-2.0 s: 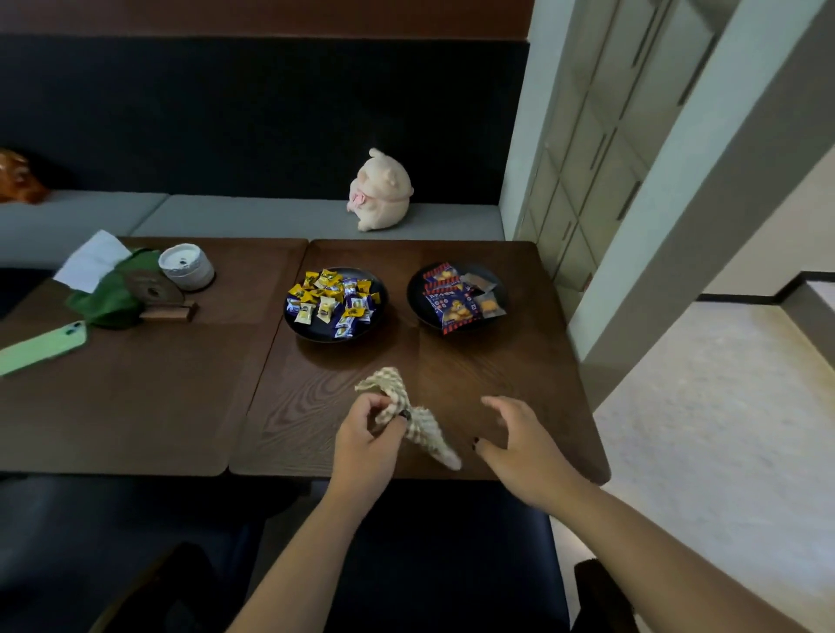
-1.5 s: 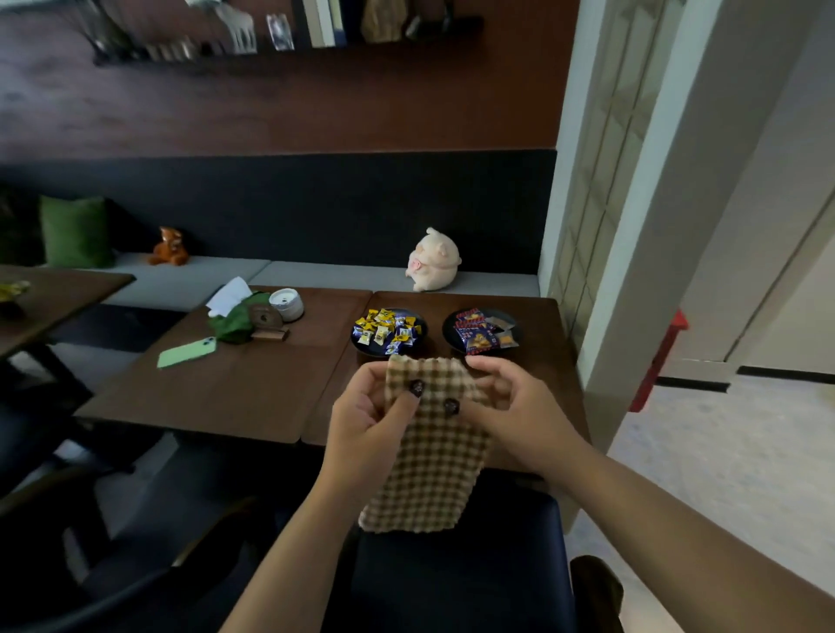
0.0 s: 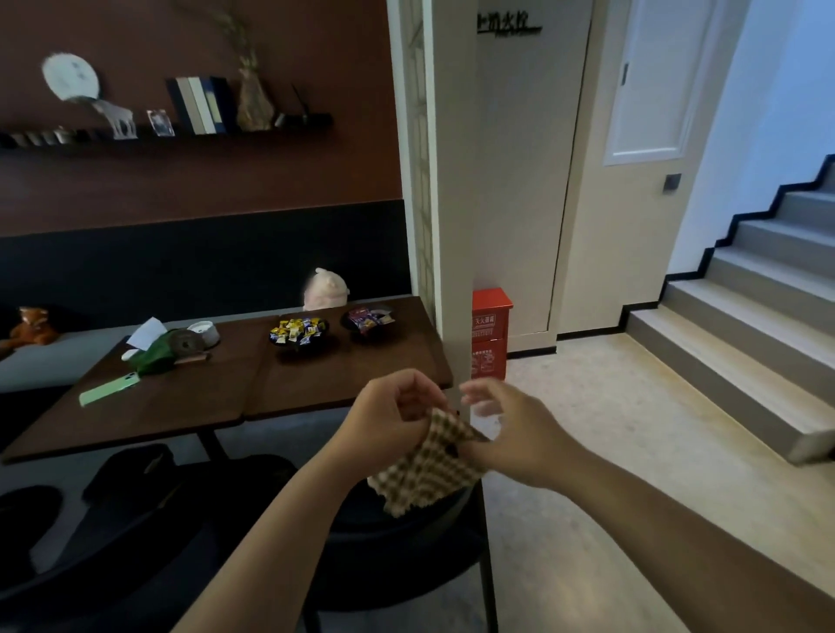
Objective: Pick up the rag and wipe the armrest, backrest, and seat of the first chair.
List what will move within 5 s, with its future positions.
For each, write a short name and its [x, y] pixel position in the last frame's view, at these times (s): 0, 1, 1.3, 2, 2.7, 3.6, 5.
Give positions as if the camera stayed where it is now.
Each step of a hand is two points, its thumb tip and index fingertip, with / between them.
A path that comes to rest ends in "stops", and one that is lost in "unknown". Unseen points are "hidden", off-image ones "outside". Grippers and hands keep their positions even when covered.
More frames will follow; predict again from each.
green and white checkered rag: [428, 466] [504, 433] [473, 435] [475, 438] [467, 467] [449, 431] [469, 431]
left hand: [439, 423]/[440, 407] [440, 432]/[447, 425] [446, 441]/[449, 436] [453, 441]/[466, 449] [454, 444]/[474, 447] [447, 455]/[461, 460] [453, 430]/[455, 437]
right hand: [446, 441]/[453, 390] [515, 419]/[505, 411] [473, 440]/[465, 436] [470, 439]/[461, 444] [473, 458]/[463, 470] [453, 426]/[453, 438] [469, 429]/[465, 426]

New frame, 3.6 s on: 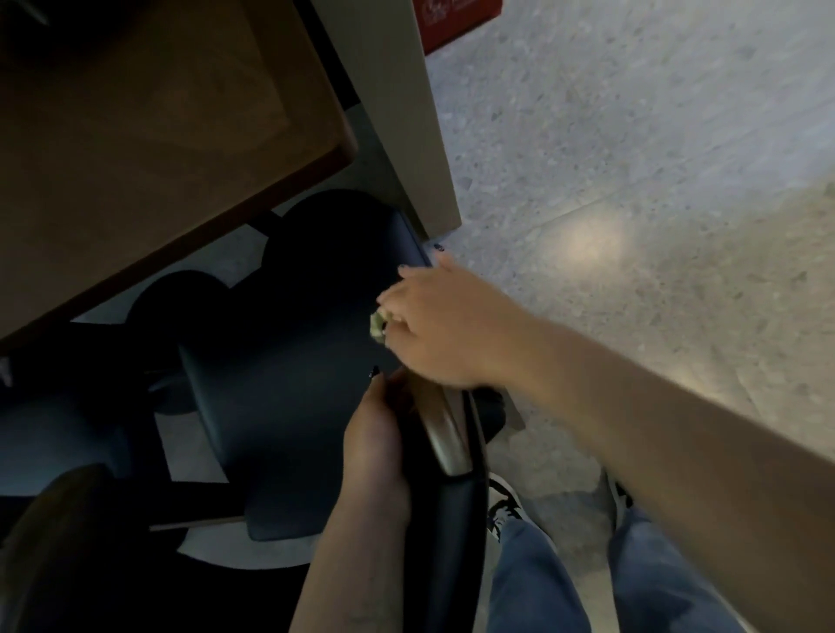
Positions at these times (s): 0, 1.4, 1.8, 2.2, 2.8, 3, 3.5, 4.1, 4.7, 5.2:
green and white checkered rag: [380, 324] [438, 277] [441, 280] [451, 301] [485, 353] [484, 359] [476, 344] [451, 332] [460, 336] [466, 338]
left hand: [391, 370]/[432, 367] [386, 328]/[401, 321] [555, 321]/[536, 291] [475, 385]/[478, 355] [443, 370]/[437, 355] [443, 387]/[422, 367] [447, 388]/[433, 367] stops
right hand: [383, 316]/[394, 337] [438, 271]/[424, 281] [441, 272]/[410, 268] [440, 269]/[417, 284] [480, 338]/[457, 324] [478, 338]/[455, 324] [469, 323]/[451, 335] [462, 342]/[457, 291] unknown

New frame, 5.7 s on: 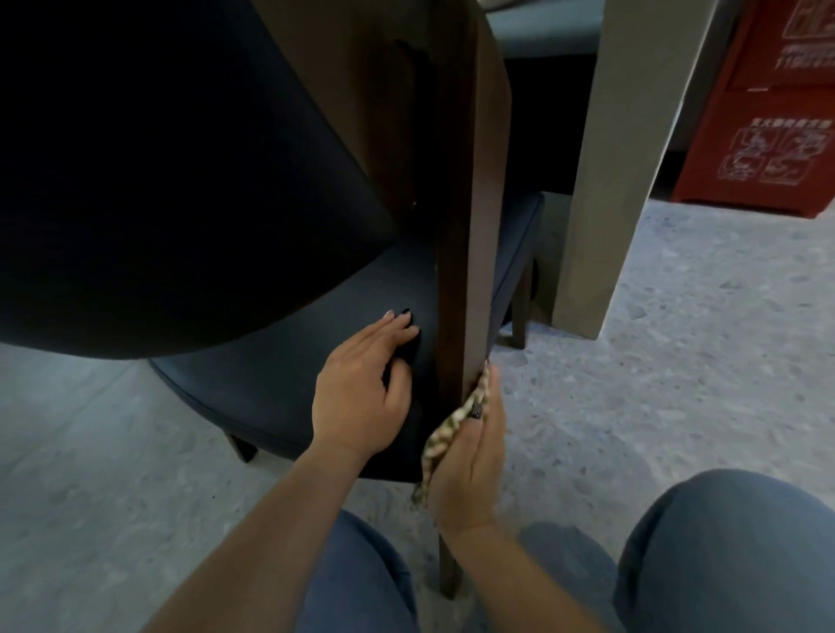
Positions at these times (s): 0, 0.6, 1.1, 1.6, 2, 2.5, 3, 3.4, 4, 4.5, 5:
green and white checkered rag: [450, 431] [410, 120] outside [298, 13] outside outside hidden outside hidden hidden hidden
left hand: [397, 355]/[414, 328] [397, 355]/[415, 327] [339, 319]/[365, 296] outside unknown
right hand: [475, 407]/[491, 362] [454, 77]/outside outside outside outside outside unknown

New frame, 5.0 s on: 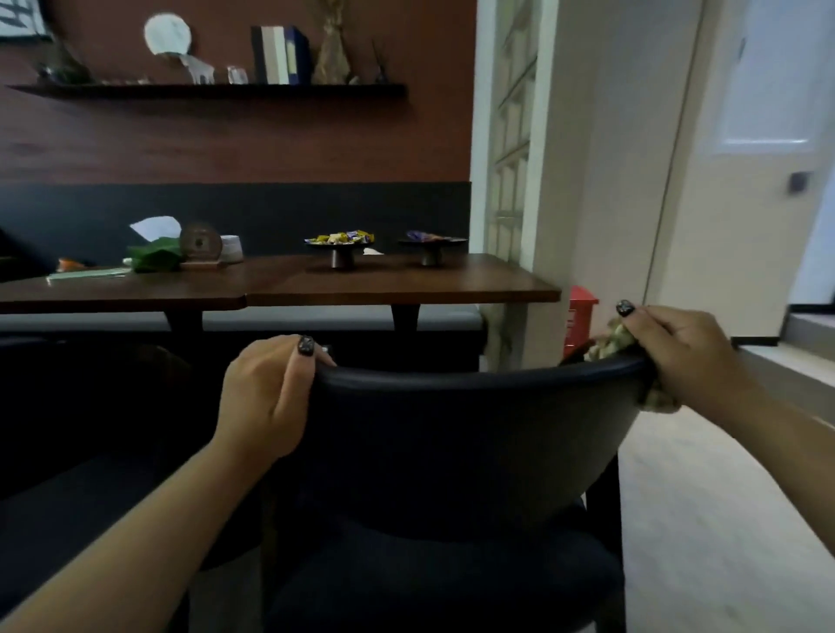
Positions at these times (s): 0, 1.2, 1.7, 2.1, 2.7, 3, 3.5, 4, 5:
green and white checkered rag: [626, 355] [336, 351] [266, 388] [266, 363] [273, 394] [293, 436] [333, 427] [327, 422] [395, 460]
left hand: [303, 336]/[332, 368] [201, 386]/[234, 379] [126, 386]/[180, 380] [136, 341]/[188, 339] [223, 312]/[262, 323] [290, 306]/[330, 351] [310, 298]/[332, 364] [333, 325]/[331, 372] [373, 323]/[364, 378]
right hand: [626, 309]/[618, 350] [250, 345]/[251, 345] [250, 443]/[270, 422] [244, 402]/[217, 363] [266, 417]/[260, 386] [309, 474]/[282, 439] [320, 440]/[296, 406] [345, 436]/[315, 400] [388, 485]/[358, 455]

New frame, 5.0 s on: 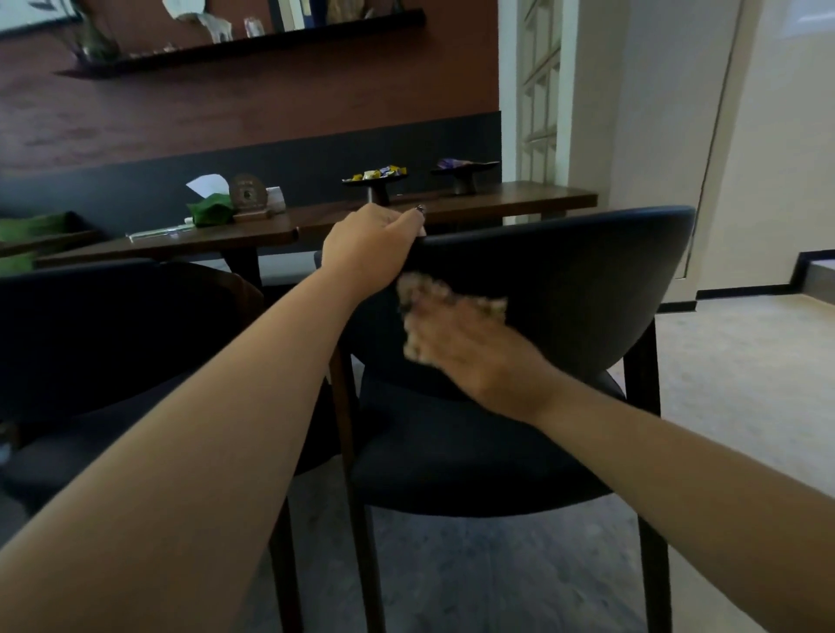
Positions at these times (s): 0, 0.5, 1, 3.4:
green and white checkered rag: [446, 317] [507, 235] [525, 228] [694, 205]
left hand: [418, 208]/[414, 259] [422, 214]/[413, 253] [506, 190]/[501, 221] [624, 207]/[564, 234]
right hand: [442, 337]/[416, 315] [511, 264]/[499, 222] [516, 250]/[505, 213] [701, 202]/[679, 206]

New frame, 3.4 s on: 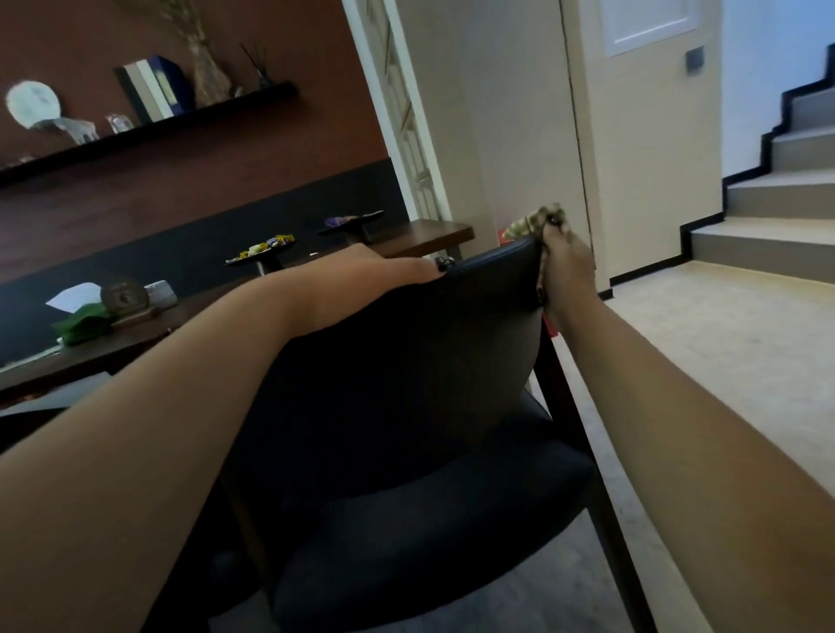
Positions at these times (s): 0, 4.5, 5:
green and white checkered rag: [538, 232] [413, 507] [447, 307]
left hand: [441, 265]/[406, 297] [398, 261]/[406, 272] [339, 239]/[358, 258]
right hand: [542, 228]/[525, 235] [436, 502]/[455, 441] [399, 345]/[412, 291]

